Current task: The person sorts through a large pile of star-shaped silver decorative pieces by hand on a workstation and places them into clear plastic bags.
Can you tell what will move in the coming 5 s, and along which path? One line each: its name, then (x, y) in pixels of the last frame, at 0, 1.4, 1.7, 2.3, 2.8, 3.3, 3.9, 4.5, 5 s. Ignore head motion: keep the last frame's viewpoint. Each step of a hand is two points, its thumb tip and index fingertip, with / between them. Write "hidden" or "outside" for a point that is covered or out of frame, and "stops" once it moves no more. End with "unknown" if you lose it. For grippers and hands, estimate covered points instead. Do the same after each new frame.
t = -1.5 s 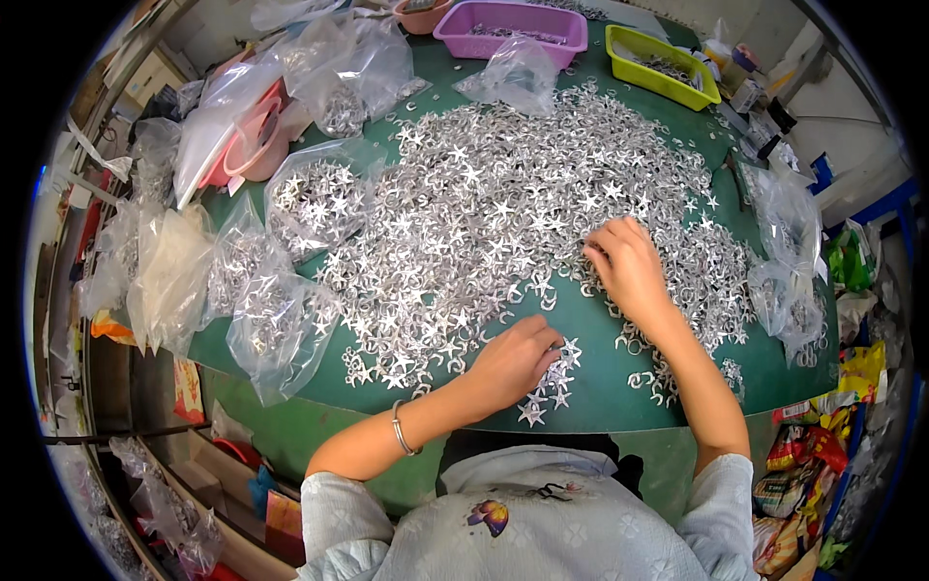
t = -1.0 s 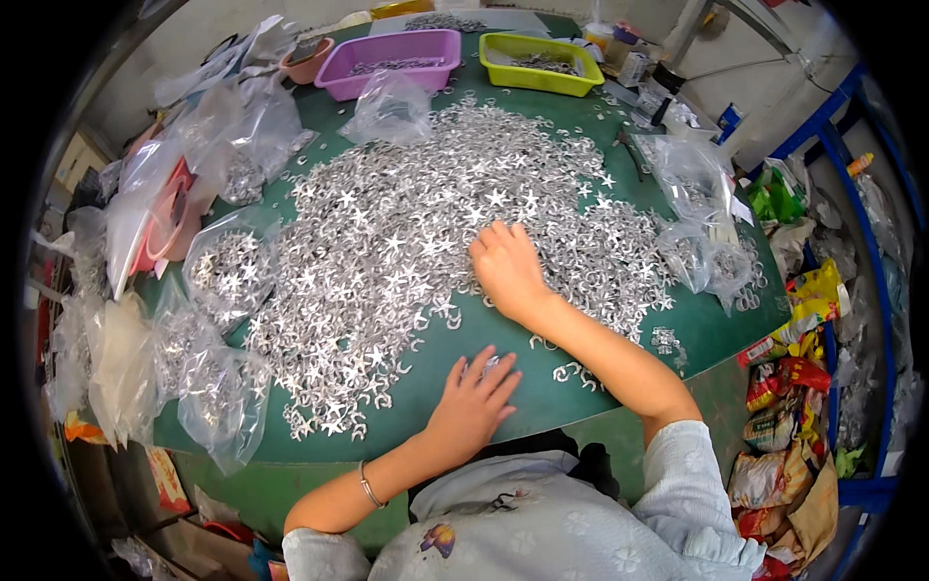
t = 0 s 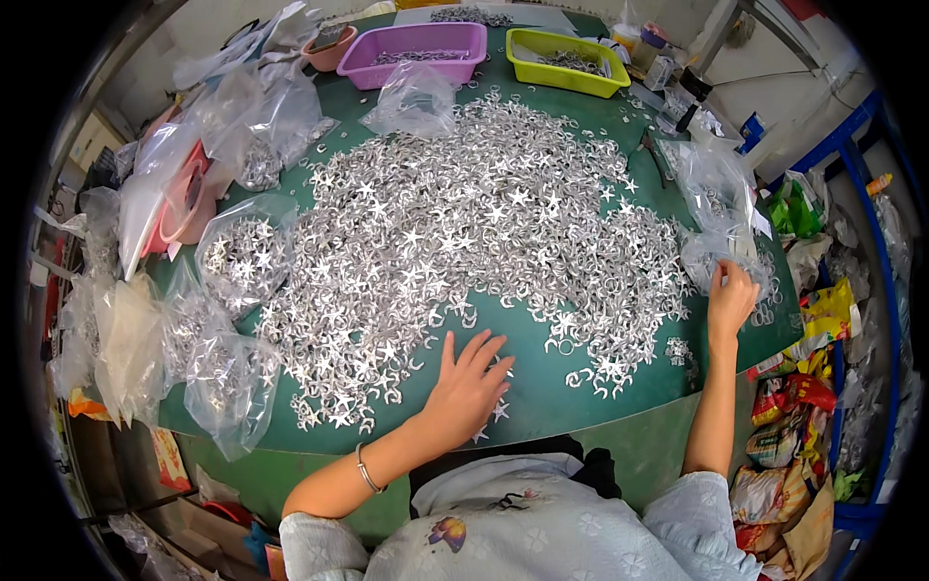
small bunch of silver stars: (498, 398) (498, 398) (498, 398) (498, 398) (498, 398) (498, 398) (498, 398) (471, 395) (463, 449)
left hand: (501, 387)/(509, 360) (486, 349)/(495, 323) (500, 368)/(511, 347) (458, 309)/(459, 299) (535, 308)/(546, 286) (519, 311)/(516, 305) (499, 388)/(511, 370) (485, 459)/(517, 465) (459, 425)/(496, 421)
right hand: (721, 266)/(722, 264) (532, 352)/(534, 347) (574, 301)/(580, 295) (526, 379)/(535, 373) (572, 329)/(578, 319) (523, 390)/(525, 384) (582, 294)/(584, 290) (508, 389)/(491, 352) (493, 474)/(464, 452)

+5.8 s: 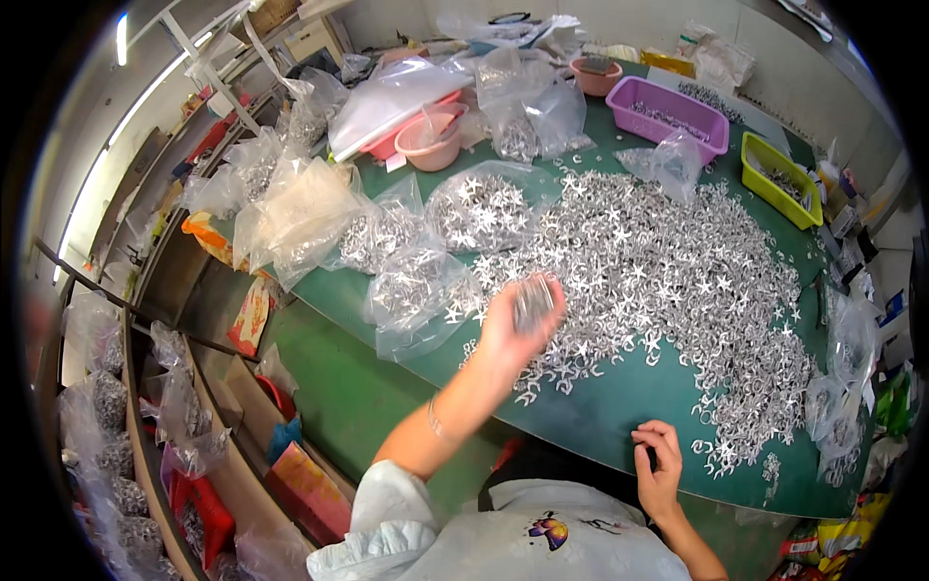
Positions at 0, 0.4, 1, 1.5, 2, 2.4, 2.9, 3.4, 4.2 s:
small bunch of silver stars: (533, 304) (494, 193) hidden hidden hidden hidden hidden hidden hidden
large pile of silver stars and crescents: (653, 283) (653, 283) (660, 272) (657, 272) (662, 271) (663, 270) (668, 273) (667, 279) (670, 293)
left hand: (518, 282)/(530, 277) (478, 183)/(468, 181) (648, 260)/(642, 233) (643, 284)/(647, 252) (642, 289)/(648, 267) (639, 305)/(652, 277) (635, 330)/(650, 307) (629, 348)/(649, 327) (625, 382)/(641, 357)
right hand: (639, 448)/(636, 438) (645, 452)/(642, 439) (669, 278)/(687, 248) (658, 291)/(672, 262) (659, 301)/(674, 273) (656, 300)/(668, 275) (661, 318)/(680, 282) (642, 357)/(656, 322) (643, 397)/(652, 359)

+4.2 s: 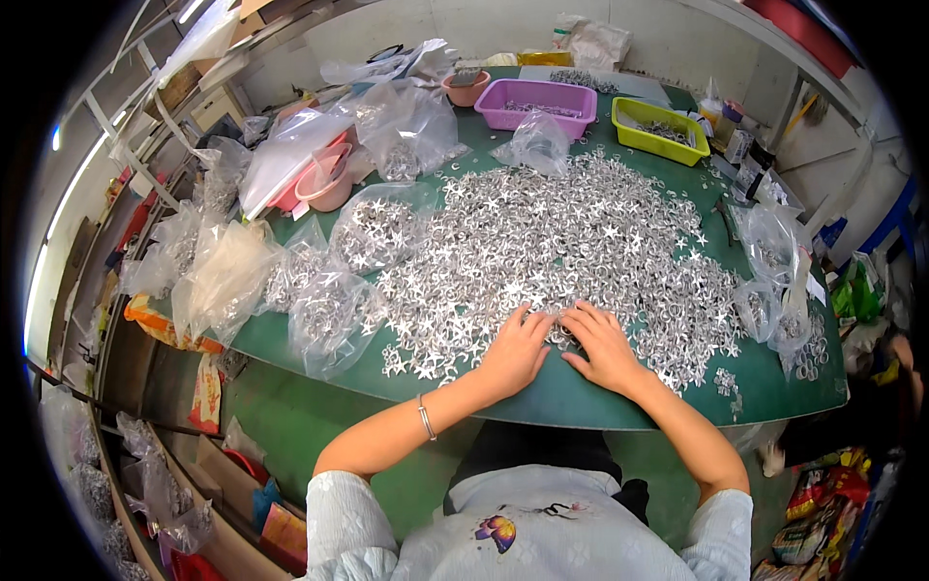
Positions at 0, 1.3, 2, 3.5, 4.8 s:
left hand: (545, 348)/(552, 321) (527, 349)/(534, 325) (484, 332)/(482, 322) (520, 361)/(522, 345) (529, 342)/(532, 306)
right hand: (567, 358)/(563, 319) (593, 312)/(597, 304) (590, 330)/(591, 326) (580, 356)/(577, 365) (560, 358)/(561, 333)

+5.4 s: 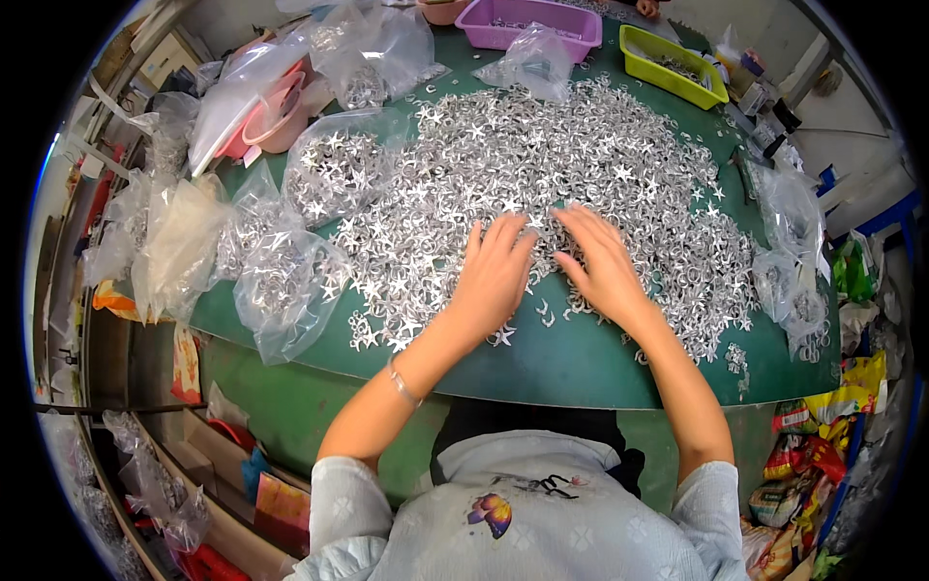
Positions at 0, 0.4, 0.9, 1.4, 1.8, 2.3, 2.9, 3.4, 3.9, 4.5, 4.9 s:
left hand: (520, 264)/(528, 238) (533, 324)/(545, 294) (531, 304)/(544, 273) (544, 349)/(560, 320) (537, 379)/(551, 354) (535, 356)/(545, 334) (525, 343)/(534, 319) (569, 370)/(574, 349) (548, 316)/(553, 293) (523, 312)/(533, 298) (554, 386)/(574, 367)
right hand: (561, 256)/(563, 217) (565, 338)/(559, 298) (561, 320)/(560, 271) (583, 336)/(590, 285) (616, 304)/(632, 265) (597, 265)/(595, 242) (632, 276)/(635, 263) (606, 290)/(606, 273) (599, 321)/(608, 312) (600, 342)/(605, 338) (608, 289)/(616, 280)

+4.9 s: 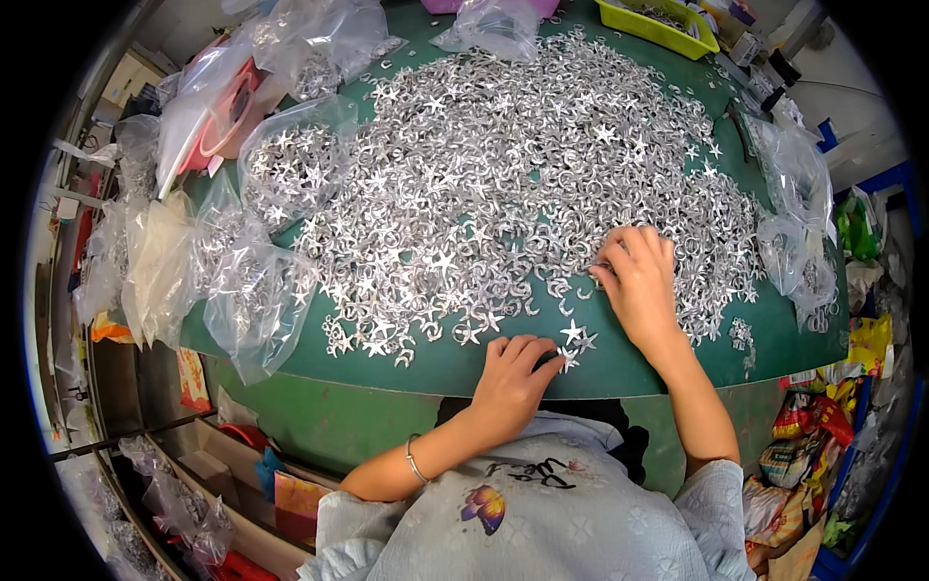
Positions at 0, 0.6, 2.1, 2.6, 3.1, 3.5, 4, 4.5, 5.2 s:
left hand: (544, 375)/(563, 354) (582, 375)/(594, 349) (561, 256)/(566, 253) (560, 339)/(560, 330) (571, 377)/(588, 355) (573, 372)/(587, 343) (576, 375)/(592, 353) (584, 367)/(596, 327) (584, 368)/(601, 334)
right hand: (596, 267)/(604, 257) (617, 295)/(619, 277) (613, 276)/(614, 262) (625, 296)/(629, 278) (615, 293)/(619, 270) (605, 310)/(604, 307) (640, 269)/(654, 250) (599, 342)/(606, 328) (626, 309)/(630, 307)

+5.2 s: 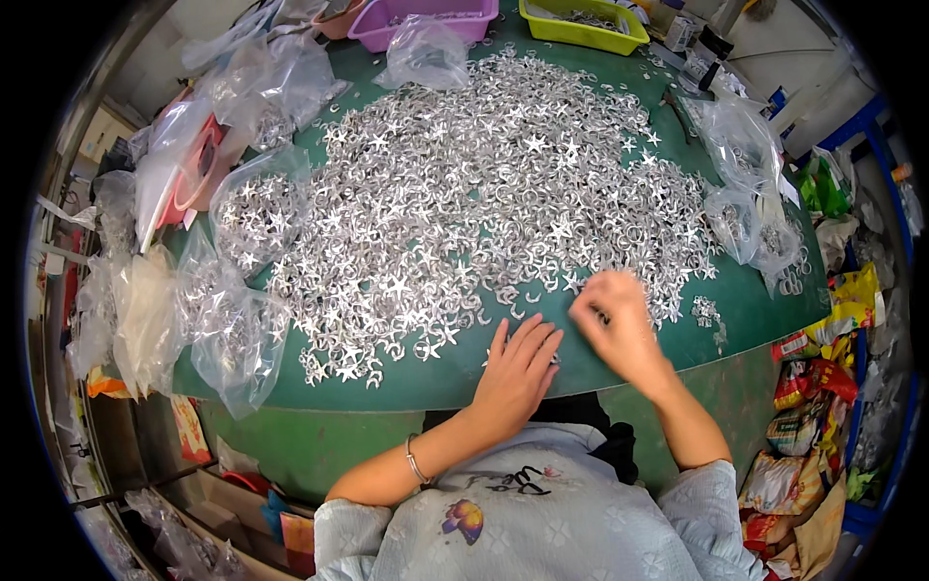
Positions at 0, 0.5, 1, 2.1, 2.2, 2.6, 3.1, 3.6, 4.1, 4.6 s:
left hand: (550, 369)/(559, 333) (548, 374)/(546, 333) (538, 367)/(553, 330) (541, 365)/(549, 335) (539, 358)/(543, 325) (553, 378)/(567, 356) (556, 376)/(567, 353) (557, 370)/(568, 337) (545, 349)/(547, 307) (561, 373)/(574, 349)
right hand: (581, 306)/(584, 303) (617, 275)/(622, 271) (573, 357)/(575, 345) (579, 293)/(580, 285) (563, 325)/(564, 317) (583, 256)/(590, 251) (608, 260)/(609, 253) (588, 303)/(594, 296) (571, 331)/(573, 329) (594, 261)/(599, 250)

